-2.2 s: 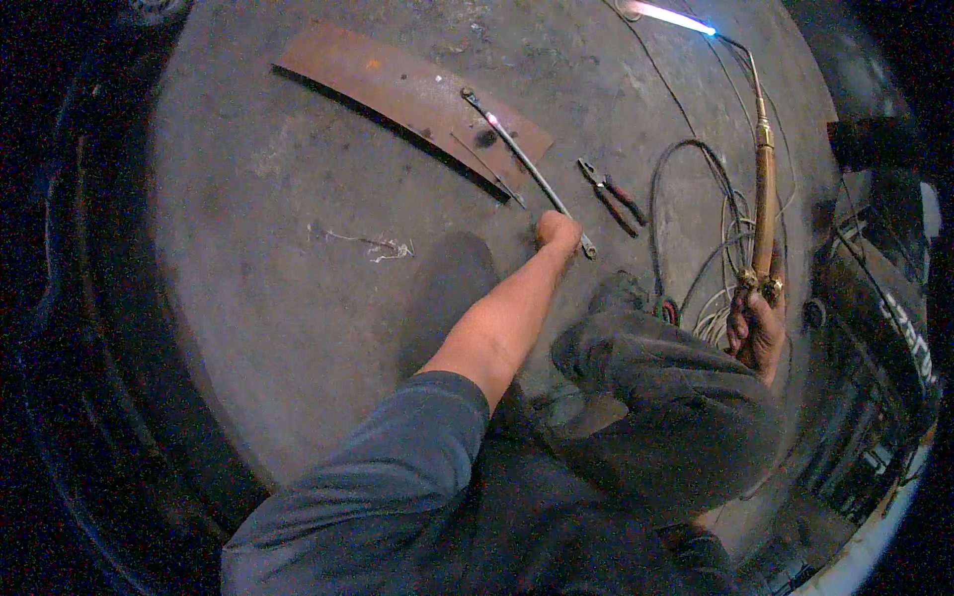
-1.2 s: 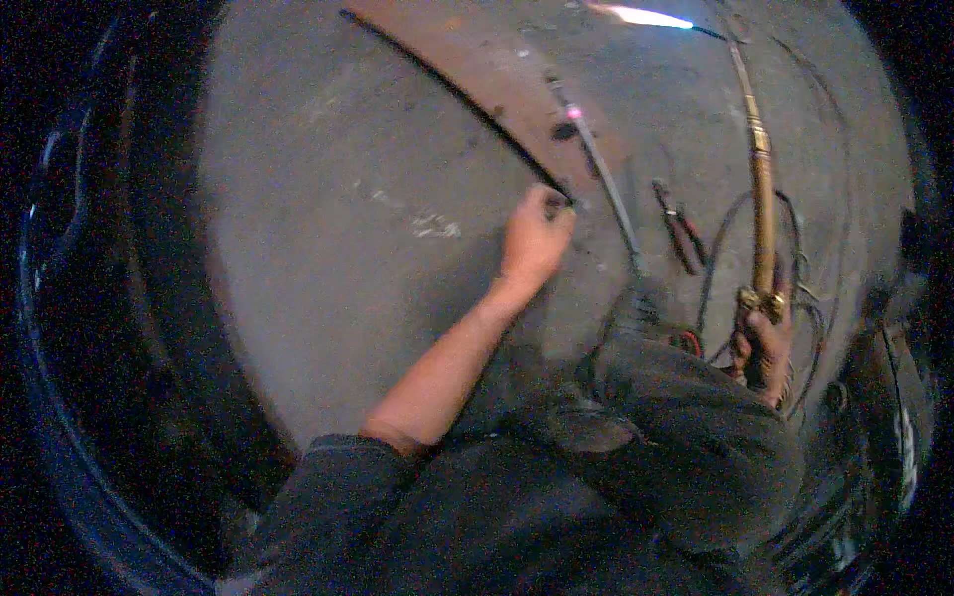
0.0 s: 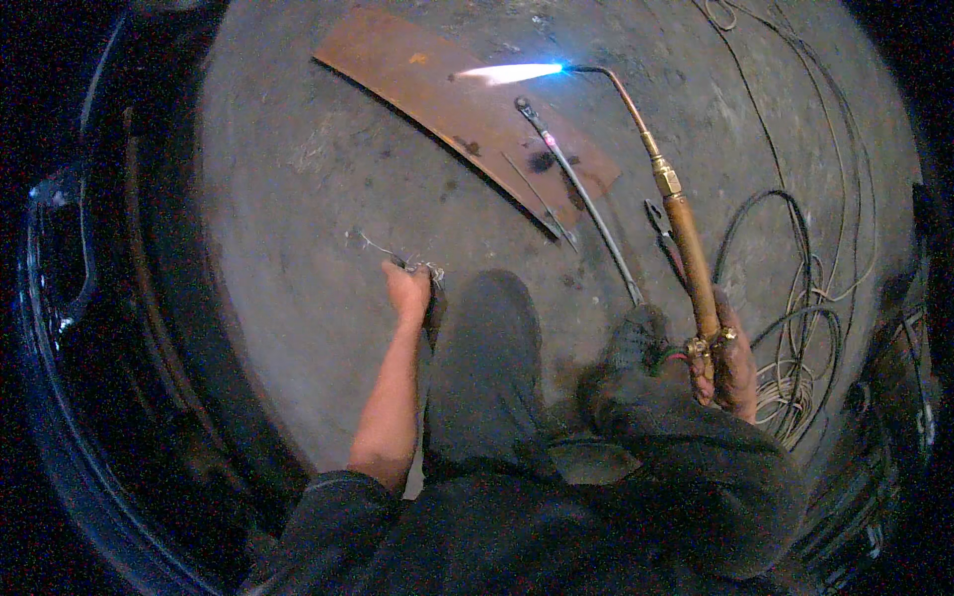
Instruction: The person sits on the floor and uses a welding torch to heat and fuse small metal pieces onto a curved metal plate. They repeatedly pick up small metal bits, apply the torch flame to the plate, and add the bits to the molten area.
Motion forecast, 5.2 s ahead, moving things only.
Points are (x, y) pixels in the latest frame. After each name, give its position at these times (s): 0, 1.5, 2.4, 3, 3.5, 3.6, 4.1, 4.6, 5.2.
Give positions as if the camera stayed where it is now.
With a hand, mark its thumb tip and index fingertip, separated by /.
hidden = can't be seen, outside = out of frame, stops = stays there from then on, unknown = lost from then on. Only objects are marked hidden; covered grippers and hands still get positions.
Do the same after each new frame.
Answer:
brass welding torch: (681, 223) (683, 218) (696, 216) (698, 212) (693, 212) (692, 214) (687, 213) (681, 211) (676, 210)
thin bent filler wire: (380, 249) (379, 201) (439, 126) (493, 71) (511, 82) (511, 83) (499, 88) stops
small green lighter: hidden (391, 250) (460, 178) (531, 114) (539, 128) (539, 129) (534, 131) stops
left hand: (424, 264)/(392, 260) (393, 196)/(386, 190) (425, 125)/(423, 113) (523, 43)/(521, 39) (537, 57)/(537, 53) (537, 57)/(536, 55) (531, 60)/(531, 56) (527, 66)/(527, 62) (528, 65)/(528, 63)
right hand: (734, 333)/(712, 293) (741, 318)/(716, 287) (751, 317)/(726, 281) (761, 308)/(731, 281) (752, 312)/(729, 285) (750, 313)/(728, 287) (747, 308)/(720, 283) (744, 306)/(715, 283) (739, 305)/(711, 286)

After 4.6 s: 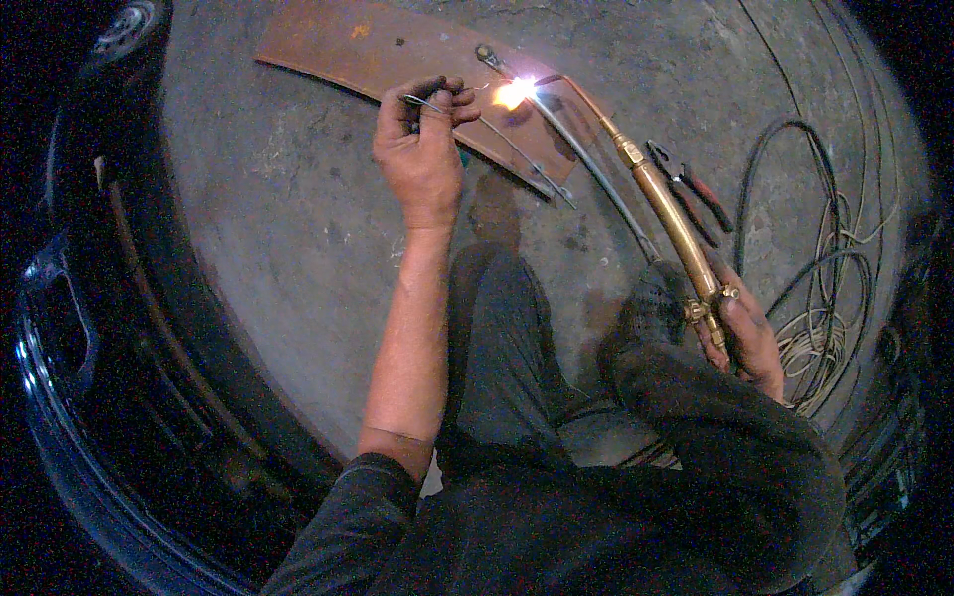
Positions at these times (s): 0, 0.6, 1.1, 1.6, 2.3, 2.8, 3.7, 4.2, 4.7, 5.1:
brass welding torch: (656, 192) (651, 191) (647, 191) (645, 191) (640, 190) stops
left hand: (441, 91)/(444, 84) (443, 89)/(445, 85) (428, 91)/(430, 82) (433, 96)/(435, 88) (434, 96)/(434, 87) (429, 96)/(430, 91) stops
right hand: (730, 294)/(708, 262) (726, 293)/(705, 266) (721, 291)/(700, 260) (718, 289)/(700, 261) (716, 288)/(694, 260) stops

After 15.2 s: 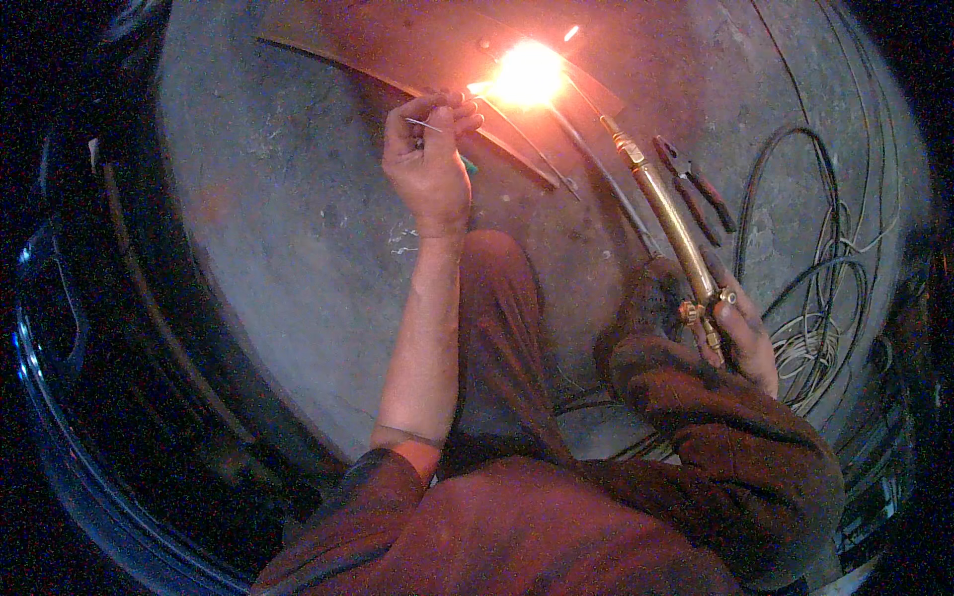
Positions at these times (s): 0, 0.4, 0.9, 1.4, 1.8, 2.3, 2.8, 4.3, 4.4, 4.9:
brass welding torch: (654, 192) (654, 192) (657, 193) (667, 176) (677, 177) (678, 172) (678, 174) (673, 181) (668, 179) (666, 186)
thin bent filler wire: (441, 127) (425, 131) (372, 219) (374, 260) (374, 260) (374, 260) (374, 260) (296, 151) (318, 91) (455, 18)
small green lighter: (468, 165) (459, 169) hidden hidden hidden hidden hidden (319, 209) (316, 178) hidden
left hand: (441, 105)/(440, 98) (426, 107)/(423, 100) (376, 224)/(376, 214) (539, 220)/(545, 199) (622, 212)/(637, 201) (620, 211)/(630, 201) (617, 194)/(617, 182) (304, 152)/(301, 154) (301, 100)/(299, 105) (442, 22)/(432, 24)
right hand: (723, 301)/(704, 262) (726, 295)/(705, 260) (730, 304)/(713, 266) (741, 310)/(710, 256) (739, 307)/(719, 256) (741, 313)/(719, 258) (739, 309)/(716, 258) (743, 304)/(713, 262) (745, 307)/(711, 262) (738, 300)/(709, 264)

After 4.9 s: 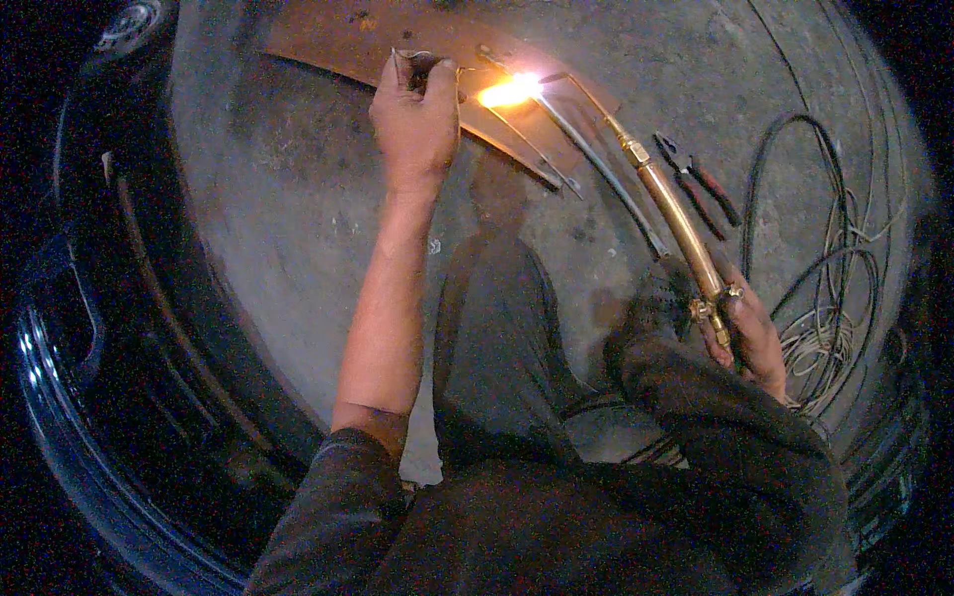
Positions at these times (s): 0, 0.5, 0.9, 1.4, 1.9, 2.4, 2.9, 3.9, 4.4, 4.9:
thin bent filler wire: (450, 69) (468, 73) (475, 79) (477, 83) (477, 84) (483, 85) stops
left hand: (446, 65)/(438, 67) (466, 73)/(456, 76) (469, 77)/(462, 80) (470, 79)/(463, 82) (470, 82)/(462, 85) (473, 82)/(465, 85) (473, 87)/(466, 86) stops

